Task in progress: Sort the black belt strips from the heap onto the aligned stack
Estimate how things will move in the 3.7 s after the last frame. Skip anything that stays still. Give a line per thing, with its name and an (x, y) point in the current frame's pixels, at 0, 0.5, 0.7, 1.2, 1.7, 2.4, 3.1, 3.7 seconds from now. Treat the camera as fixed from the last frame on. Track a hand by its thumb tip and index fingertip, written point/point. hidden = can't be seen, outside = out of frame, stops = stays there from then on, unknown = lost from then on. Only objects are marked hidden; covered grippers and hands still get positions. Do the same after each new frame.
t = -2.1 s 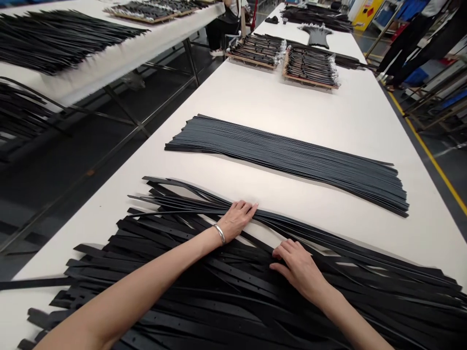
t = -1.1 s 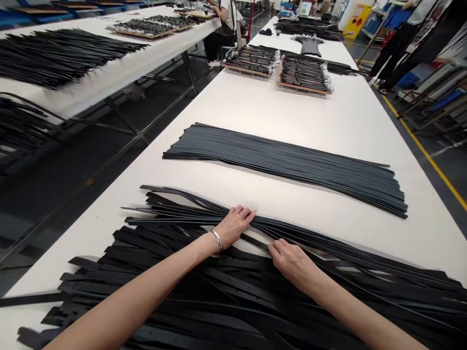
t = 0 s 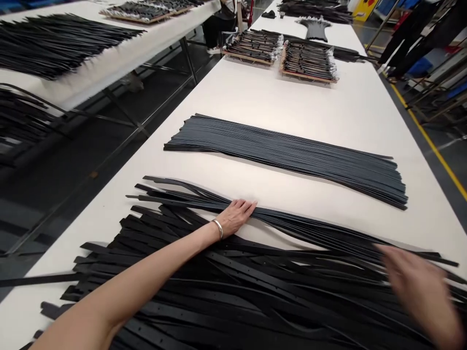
bundle of black belt strips: (264, 214) (266, 215) (265, 215) (266, 215) (261, 214) (262, 212) (253, 209) (262, 206)
black belt strip: (266, 248) (273, 242) (267, 222) hidden hidden hidden hidden hidden
black belt strip: hidden hidden hidden (264, 236) (260, 222) hidden hidden hidden
left hand: (246, 215)/(258, 204) (252, 218)/(258, 204) (251, 225)/(258, 207) (248, 217)/(257, 207) (246, 221)/(257, 207) unknown
right hand: (344, 261)/(331, 247) (277, 245)/(271, 242) (268, 227)/(267, 229) (266, 239)/(264, 240) (261, 221)/(264, 204) (264, 222)/(262, 206) (258, 219)/(258, 203) (291, 226)/(289, 210)

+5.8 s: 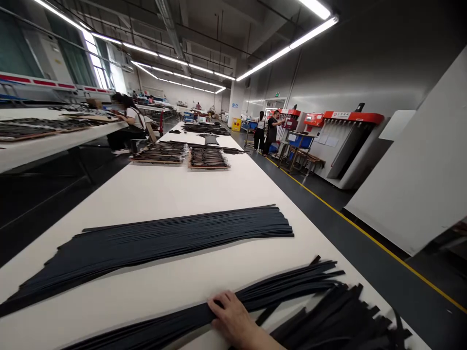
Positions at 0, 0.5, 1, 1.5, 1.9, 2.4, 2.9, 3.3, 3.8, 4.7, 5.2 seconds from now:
bundle of black belt strips: (186, 320) (197, 311) (200, 310) (193, 325) (199, 322) (213, 320) (208, 319) (203, 318) (210, 320) (209, 319) (198, 320)
black belt strip: hidden hidden hidden hidden hidden outside outside (187, 336) hidden hidden hidden
black belt strip: hidden hidden hidden hidden hidden hidden hidden hidden hidden outside (184, 340)
right hand: (213, 324)/(208, 301) (212, 323)/(210, 297) (225, 321)/(219, 295) (337, 278)/(322, 271) (238, 319)/(234, 287) (219, 329)/(213, 305) (218, 328)/(214, 304) (214, 333)/(209, 305) (223, 324)/(209, 306) (224, 323)/(209, 305) (214, 340)/(209, 305)

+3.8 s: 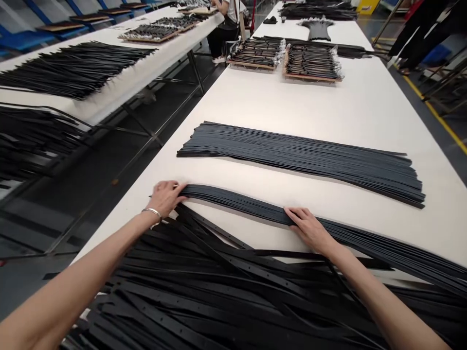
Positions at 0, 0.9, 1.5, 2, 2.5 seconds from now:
bundle of black belt strips: (283, 216) (281, 214) (274, 211) stops
black belt strip: hidden (271, 255) (262, 215) hidden hidden
left hand: (188, 194)/(191, 183) (268, 257)/(273, 255) (262, 214)/(265, 198) stops
right hand: (293, 224)/(285, 208) (293, 224)/(284, 207) (284, 229)/(285, 206) (346, 242)/(333, 220) (386, 246)/(396, 222)

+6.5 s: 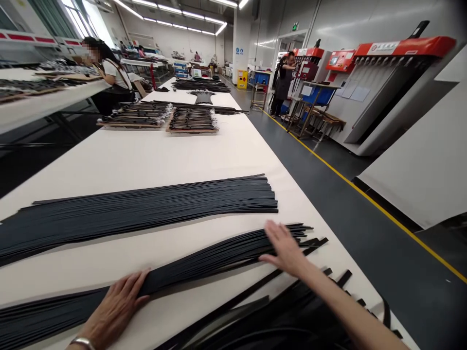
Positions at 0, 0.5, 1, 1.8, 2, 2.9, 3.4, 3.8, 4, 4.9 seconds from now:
bundle of black belt strips: (152, 282) (142, 275) (199, 252) (215, 245) (215, 244) (213, 246) stops
left hand: (146, 297)/(150, 270) (134, 290)/(137, 266) (238, 242)/(238, 228) (265, 236)/(261, 223) stops
right hand: (266, 255)/(266, 228) (254, 247)/(251, 226) (275, 235)/(277, 217) (292, 211)/(287, 207) (290, 211)/(285, 207) (294, 229)/(288, 227) (290, 226)/(287, 229) (283, 225)/(283, 229) stops

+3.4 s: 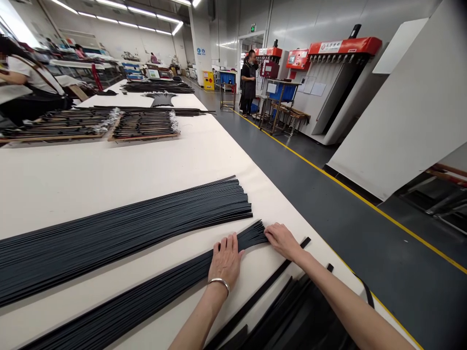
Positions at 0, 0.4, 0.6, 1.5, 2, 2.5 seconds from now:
right hand: (267, 233)/(265, 236) (260, 233)/(260, 238) (259, 234)/(260, 236) (260, 230)/(261, 234) (267, 225)/(266, 227) (258, 226)/(255, 229)

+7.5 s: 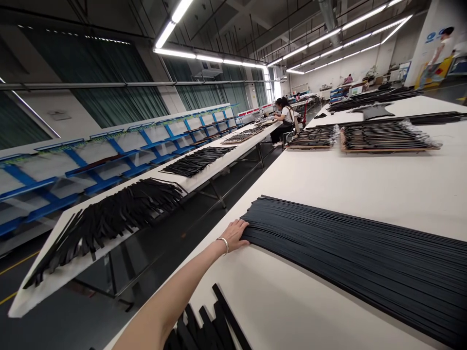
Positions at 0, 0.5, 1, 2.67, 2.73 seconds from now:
bundle of black belt strips: (343, 273) (344, 272) (377, 292) (397, 296) (404, 302)
left hand: (252, 243)/(251, 226) (247, 238)/(248, 226) (282, 247)/(288, 233) (348, 289)/(337, 255) (356, 325)/(347, 287)

